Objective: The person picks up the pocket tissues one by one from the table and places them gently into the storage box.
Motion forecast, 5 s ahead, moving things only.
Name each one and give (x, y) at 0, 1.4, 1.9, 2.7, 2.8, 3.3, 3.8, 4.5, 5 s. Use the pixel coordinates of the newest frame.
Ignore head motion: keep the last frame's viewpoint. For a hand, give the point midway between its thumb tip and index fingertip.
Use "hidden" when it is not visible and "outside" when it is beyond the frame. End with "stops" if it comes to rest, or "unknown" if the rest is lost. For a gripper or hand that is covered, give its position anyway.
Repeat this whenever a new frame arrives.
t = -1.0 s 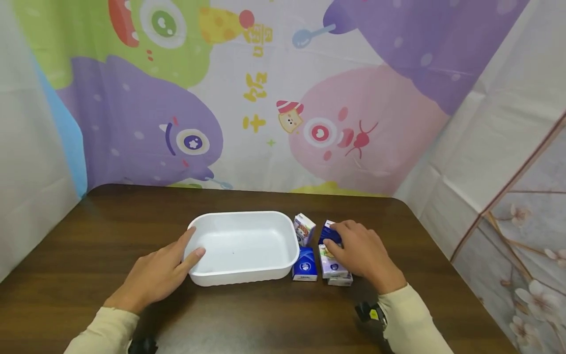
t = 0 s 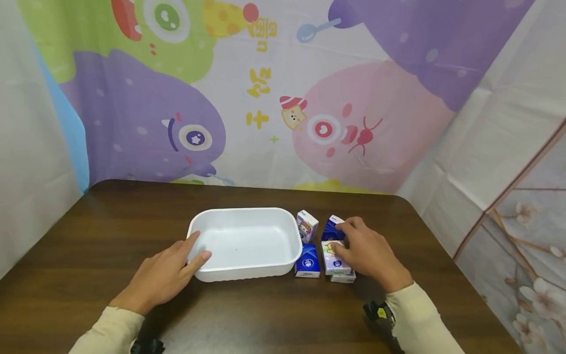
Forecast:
right hand: (329, 234) (339, 229) (339, 227) (336, 223) (335, 222) (335, 221) (338, 215) (336, 209) (334, 207)

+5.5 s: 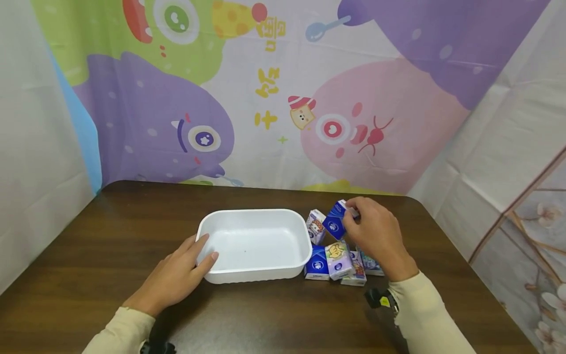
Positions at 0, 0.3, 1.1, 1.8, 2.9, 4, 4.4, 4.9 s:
dark blue pocket tissue pack: (336, 220) (333, 221) (322, 226) (313, 227) (302, 225) (291, 238) (289, 245) (290, 250)
right hand: (342, 208) (338, 209) (329, 212) (320, 214) (308, 212) (290, 222) (286, 227) (285, 233)

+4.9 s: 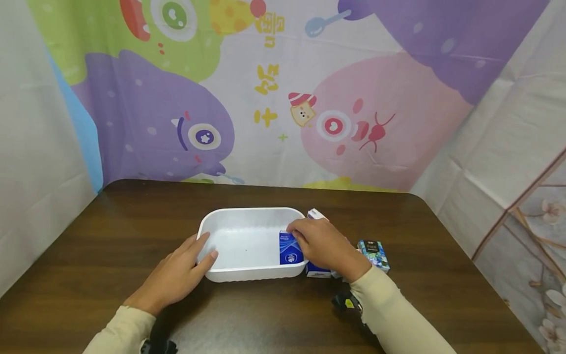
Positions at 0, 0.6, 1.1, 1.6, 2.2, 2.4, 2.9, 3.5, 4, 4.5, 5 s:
right hand: (285, 231) (286, 232) (284, 234) (284, 235) (288, 231) (291, 227) (300, 219) (307, 216) (310, 216) (312, 218) (316, 215)

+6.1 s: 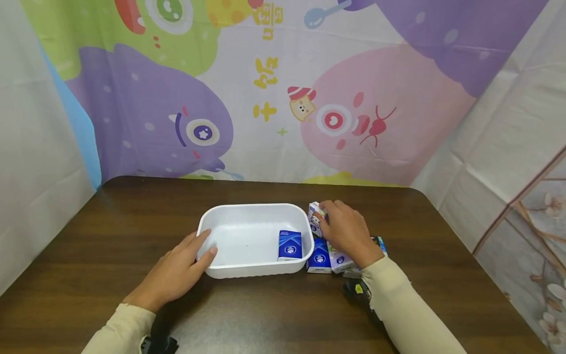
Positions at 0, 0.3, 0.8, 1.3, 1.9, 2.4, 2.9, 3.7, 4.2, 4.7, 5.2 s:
lavender tissue pack with red and white cartoon: (316, 218) (315, 218) (315, 214) (316, 212) (315, 210) (314, 208) (309, 211) (300, 218) (297, 224) (294, 231) (293, 236)
right hand: (315, 211) (314, 211) (315, 206) (316, 204) (314, 202) (315, 199) (311, 201) (303, 207) (300, 210) (297, 215) (297, 216)

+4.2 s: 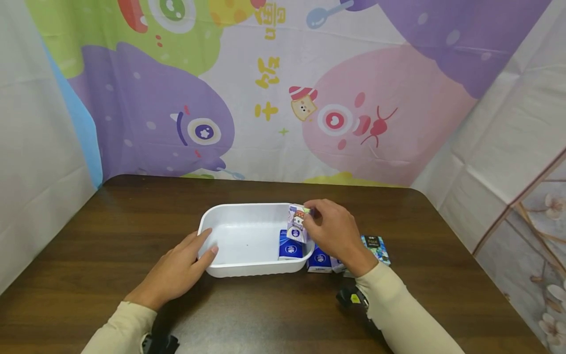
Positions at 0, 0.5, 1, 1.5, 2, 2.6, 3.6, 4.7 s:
lavender tissue pack with red and white cartoon: (298, 223) (295, 230) (294, 235) (294, 236) (293, 238) stops
right hand: (301, 210) (298, 214) (297, 216) (297, 217) (298, 219) (297, 220) (294, 226) (295, 226)

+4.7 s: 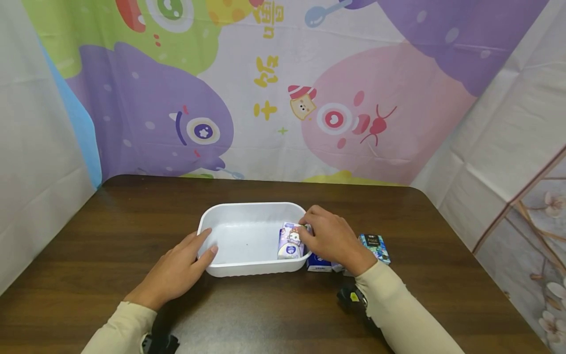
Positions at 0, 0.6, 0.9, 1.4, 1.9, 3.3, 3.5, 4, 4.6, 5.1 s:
lavender tissue pack with yellow cartoon: (338, 266) (338, 266) (338, 266) (338, 266) (338, 266) (338, 266) (338, 266) (338, 266) (341, 254) (341, 253)
right hand: (295, 226) (294, 225) (295, 224) (299, 222) (304, 221) (313, 224) (315, 226) (325, 228) (328, 235) (330, 235)

